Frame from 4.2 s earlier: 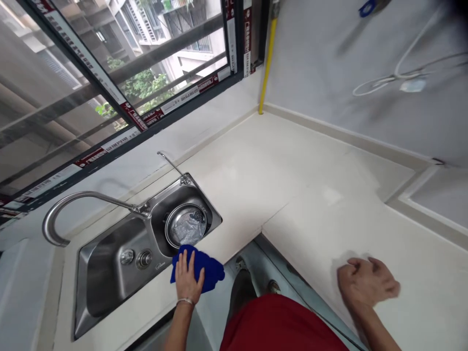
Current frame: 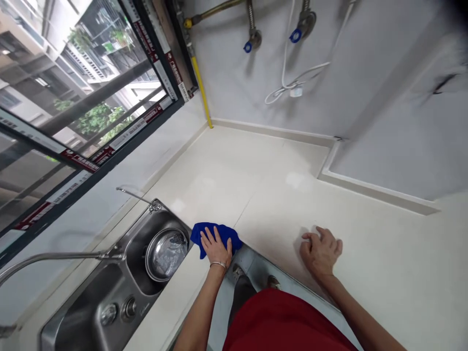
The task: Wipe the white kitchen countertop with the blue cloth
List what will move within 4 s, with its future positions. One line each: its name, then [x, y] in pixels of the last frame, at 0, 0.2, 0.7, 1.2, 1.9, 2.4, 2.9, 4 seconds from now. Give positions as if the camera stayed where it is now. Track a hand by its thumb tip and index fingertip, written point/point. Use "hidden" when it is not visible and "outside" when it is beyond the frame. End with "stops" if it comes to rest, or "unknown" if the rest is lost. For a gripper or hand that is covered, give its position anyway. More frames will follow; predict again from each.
blue cloth: [216, 239] [221, 228] [242, 215] [278, 219] [279, 222] [325, 255] [342, 294] [233, 232]
left hand: [227, 239]/[214, 227] [232, 232]/[224, 218] [252, 219]/[253, 205] [267, 218]/[266, 205] [206, 278]/[195, 259] [206, 276]/[195, 258] [205, 282]/[194, 261] [207, 289]/[196, 265]
right hand: [308, 242]/[305, 238] [307, 241]/[305, 237] [305, 238]/[304, 235] [309, 238]/[307, 226] [269, 221]/[268, 206] [314, 248]/[312, 235] [331, 299]/[333, 274] [231, 230]/[230, 217]

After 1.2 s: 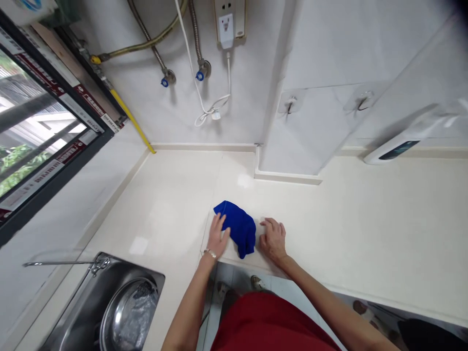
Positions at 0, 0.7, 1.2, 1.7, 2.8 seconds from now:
blue cloth: [236, 227] [238, 229] [278, 243] [299, 271] [201, 258]
left hand: [227, 230]/[223, 217] [187, 327]/[169, 311] [187, 325]/[168, 309] [188, 334]/[168, 315] [192, 341]/[171, 319]
right hand: [264, 234]/[259, 224] [230, 232]/[226, 218] [270, 241]/[265, 230] [294, 280]/[288, 257] [198, 257]/[194, 243]

